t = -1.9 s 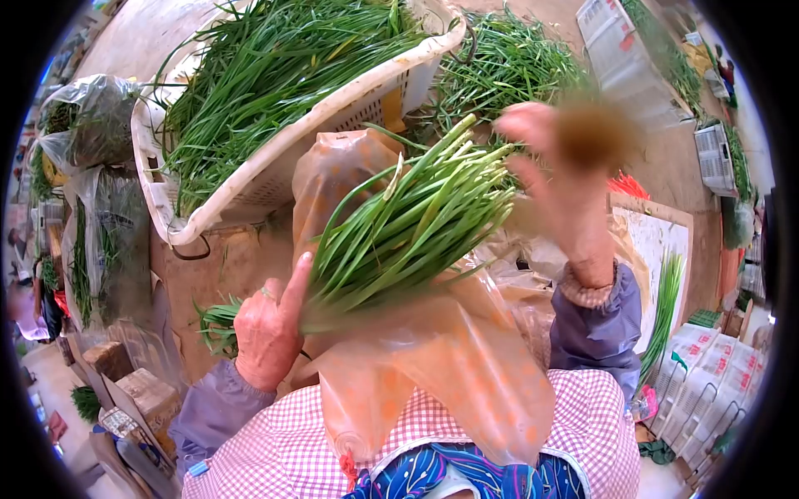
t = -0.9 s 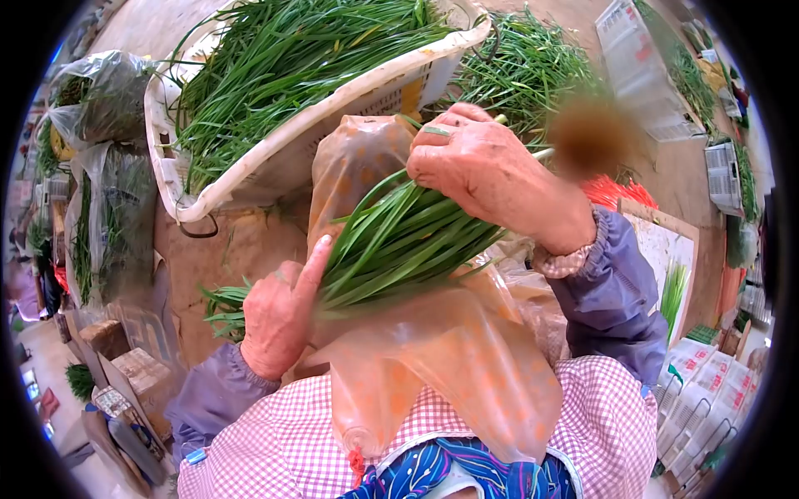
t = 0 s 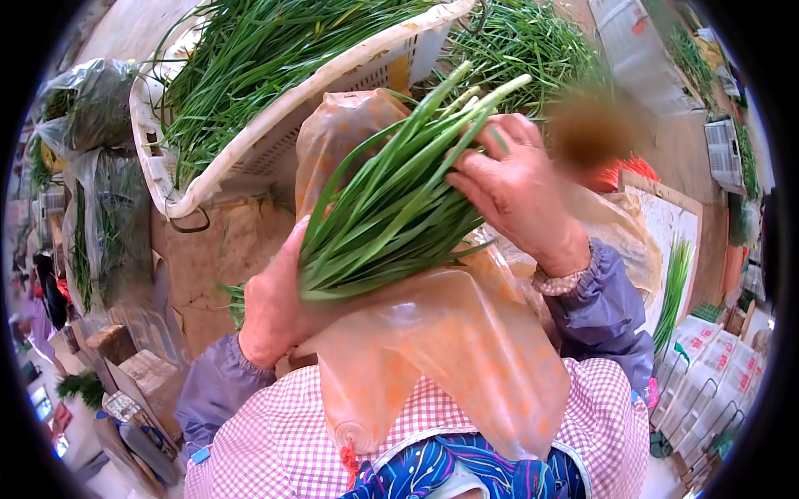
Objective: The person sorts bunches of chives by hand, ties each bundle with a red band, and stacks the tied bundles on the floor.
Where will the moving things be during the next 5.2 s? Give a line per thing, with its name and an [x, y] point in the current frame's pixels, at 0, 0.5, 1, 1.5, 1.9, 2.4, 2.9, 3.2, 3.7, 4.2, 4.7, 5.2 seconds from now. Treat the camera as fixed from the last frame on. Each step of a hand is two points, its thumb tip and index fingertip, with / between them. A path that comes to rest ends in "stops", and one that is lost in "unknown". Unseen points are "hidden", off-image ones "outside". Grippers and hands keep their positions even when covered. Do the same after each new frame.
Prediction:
bunch of green chives: [385, 218] [372, 209] [388, 204] [396, 192] [401, 191] [392, 194] [383, 208] [379, 215] [386, 225] [413, 204] [377, 182] [371, 182]
left hand: [352, 294]/[310, 212] [334, 284]/[308, 214] [333, 284]/[305, 218] [329, 281]/[308, 218] [306, 281]/[296, 224] [272, 245]/[289, 216] [277, 250]/[297, 227] [282, 243]/[310, 225] [285, 245]/[310, 224] [307, 250]/[301, 207] [302, 264]/[289, 218] [300, 264]/[284, 223]
right hand: [462, 175]/[461, 155] [411, 204]/[401, 185] [480, 152]/[470, 139] [582, 108]/[591, 96] [456, 140]/[451, 121] [452, 181]/[455, 136] [541, 132]/[549, 124] [469, 152]/[462, 135] [487, 93]/[481, 116] [489, 138]/[467, 121] [578, 108]/[568, 93] [494, 226]/[481, 252]

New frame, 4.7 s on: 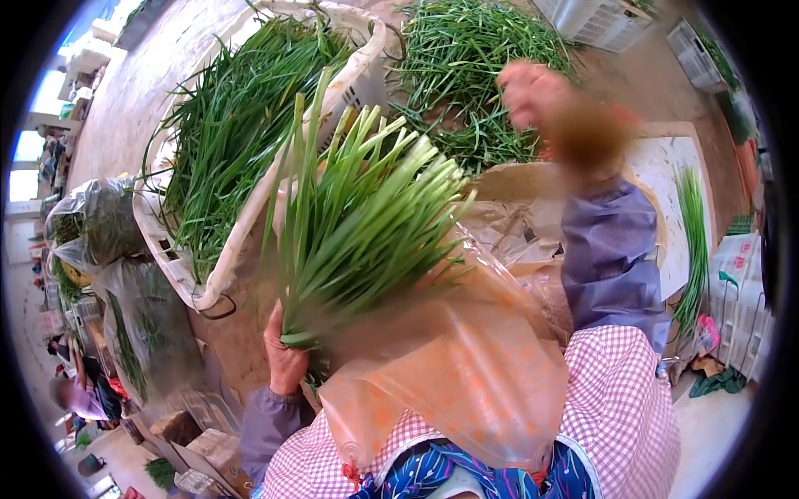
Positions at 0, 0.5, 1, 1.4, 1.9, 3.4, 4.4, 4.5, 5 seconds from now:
bunch of green chives: [356, 237] [352, 238] [360, 250] [397, 279] [445, 281] [398, 278] [540, 146] [537, 149] [557, 129]
left hand: [313, 325]/[291, 289] [312, 325]/[289, 295] [312, 334]/[273, 318] [291, 411]/[294, 355] [444, 286]/[447, 220] [432, 248]/[440, 217] [337, 194]/[318, 141] [380, 187]/[369, 133] [538, 148]/[556, 200]
right hand: [507, 94]/[493, 83] [470, 241]/[470, 268] [439, 165]/[396, 164] [458, 136]/[394, 156] [513, 136]/[443, 151] [415, 172]/[409, 135] [637, 74]/[652, 60] [630, 72]/[640, 59] [588, 77]/[615, 49]

